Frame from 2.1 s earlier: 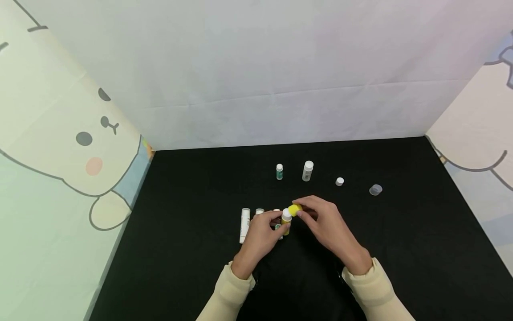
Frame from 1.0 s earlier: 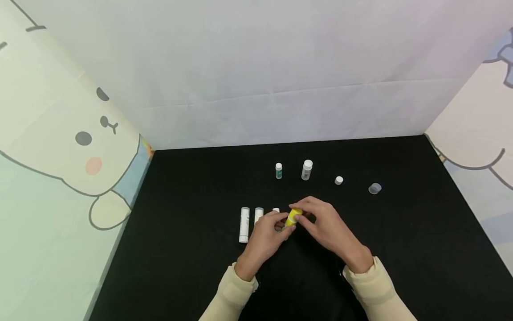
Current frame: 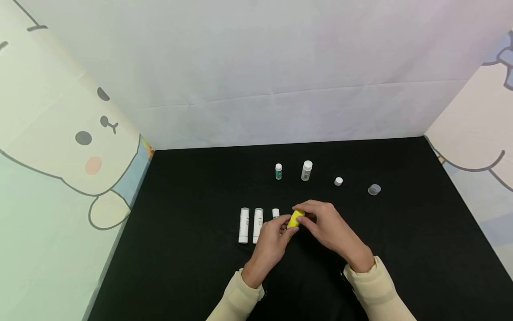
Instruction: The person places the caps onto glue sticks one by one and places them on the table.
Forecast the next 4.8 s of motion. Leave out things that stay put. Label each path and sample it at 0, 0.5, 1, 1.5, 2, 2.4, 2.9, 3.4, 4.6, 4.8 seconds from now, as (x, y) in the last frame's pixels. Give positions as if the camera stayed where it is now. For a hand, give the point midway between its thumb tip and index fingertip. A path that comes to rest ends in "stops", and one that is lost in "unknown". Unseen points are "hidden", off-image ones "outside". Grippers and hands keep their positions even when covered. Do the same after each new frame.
left hand: (299, 226) (301, 229) (302, 232) (303, 236) (304, 237) (302, 236) (303, 232) (303, 229) (298, 232) (297, 232)
right hand: (296, 217) (297, 221) (298, 223) (299, 227) (299, 228) (298, 227) (299, 223) (299, 218) (297, 213) (297, 213)

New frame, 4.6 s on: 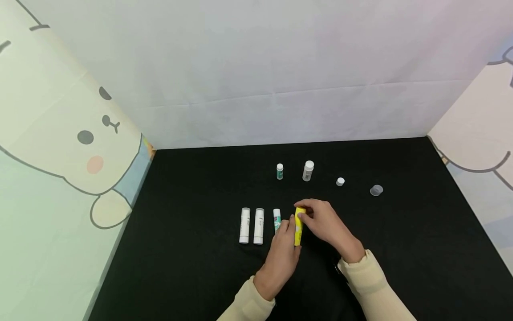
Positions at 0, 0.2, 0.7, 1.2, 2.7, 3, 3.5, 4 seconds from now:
left hand: (299, 233) (298, 233) (300, 233) (299, 233) (299, 231) (296, 224) (280, 207) (268, 192)
right hand: (299, 213) (298, 213) (297, 215) (295, 214) (300, 211) (307, 207) (319, 202) (331, 198)

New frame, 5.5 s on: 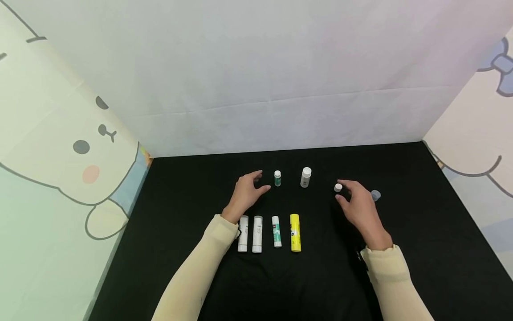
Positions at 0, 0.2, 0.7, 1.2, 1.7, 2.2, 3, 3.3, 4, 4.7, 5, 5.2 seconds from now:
green and white glue stick: (277, 179) (277, 179) (277, 179) (277, 179) (278, 178) (277, 178) (266, 177) (266, 179) (273, 196) (279, 209) (281, 211) (283, 214)
small white cap: (338, 187) (338, 187) (338, 187) (338, 187) (337, 187) (337, 189) (337, 189) (336, 191) (321, 194) (310, 198) (308, 199) (306, 200)
left hand: (266, 179) (267, 177) (271, 176) (275, 175) (278, 176) (278, 178) (268, 176) (268, 178) (277, 196) (283, 210) (285, 213) (288, 216)
right hand: (341, 189) (341, 188) (340, 186) (340, 185) (338, 186) (338, 188) (340, 189) (339, 189) (325, 193) (314, 198) (312, 199) (309, 200)

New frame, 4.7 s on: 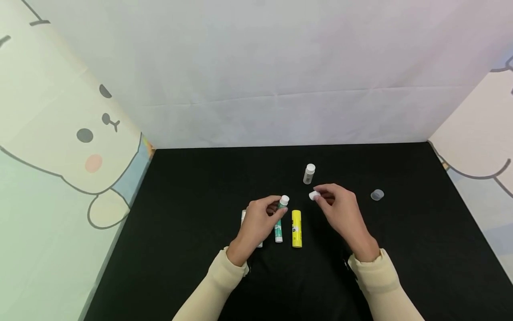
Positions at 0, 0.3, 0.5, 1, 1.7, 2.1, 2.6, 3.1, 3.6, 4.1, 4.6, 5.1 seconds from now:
green and white glue stick: (282, 205) (284, 208) (286, 211) (289, 214) (288, 217) (289, 218) (290, 219) (290, 221) (289, 222) (289, 224) (289, 225) (297, 226)
small white cap: (314, 195) (312, 196) (309, 197) (304, 202) (298, 207) (297, 210) (297, 213) (296, 214) (296, 217) (296, 219) (297, 219) (304, 218)
left hand: (286, 206) (288, 210) (291, 213) (293, 217) (293, 219) (294, 220) (296, 221) (296, 222) (296, 225) (297, 226) (299, 225) (307, 227)
right hand: (317, 196) (315, 196) (313, 198) (308, 202) (302, 208) (300, 209) (297, 214) (296, 216) (296, 220) (298, 222) (299, 221) (305, 219)

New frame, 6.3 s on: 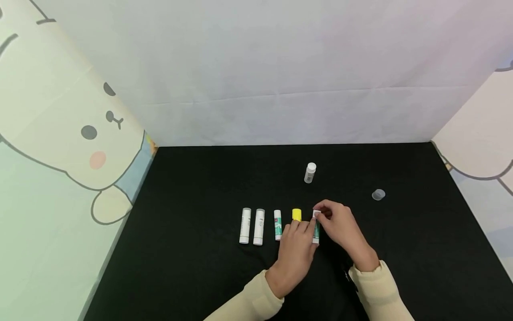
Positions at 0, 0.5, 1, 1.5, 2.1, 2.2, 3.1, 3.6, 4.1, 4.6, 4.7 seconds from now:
left hand: (320, 235) (321, 237) (319, 239) (318, 239) (319, 223) (318, 218) (307, 188) (307, 181) (305, 176) (306, 173) (306, 172)
right hand: (317, 214) (316, 218) (314, 219) (314, 219) (331, 208) (336, 205) (360, 194) (369, 192) (376, 192) (382, 192) (382, 192)

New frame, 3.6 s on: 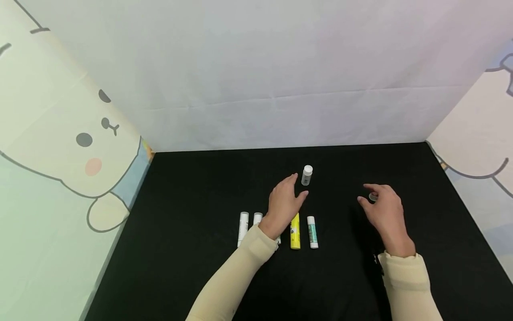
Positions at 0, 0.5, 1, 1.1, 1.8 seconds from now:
left hand: (303, 183) (302, 179) (303, 175) (303, 175) (306, 172)
right hand: (366, 193) (372, 192) (378, 193) stops

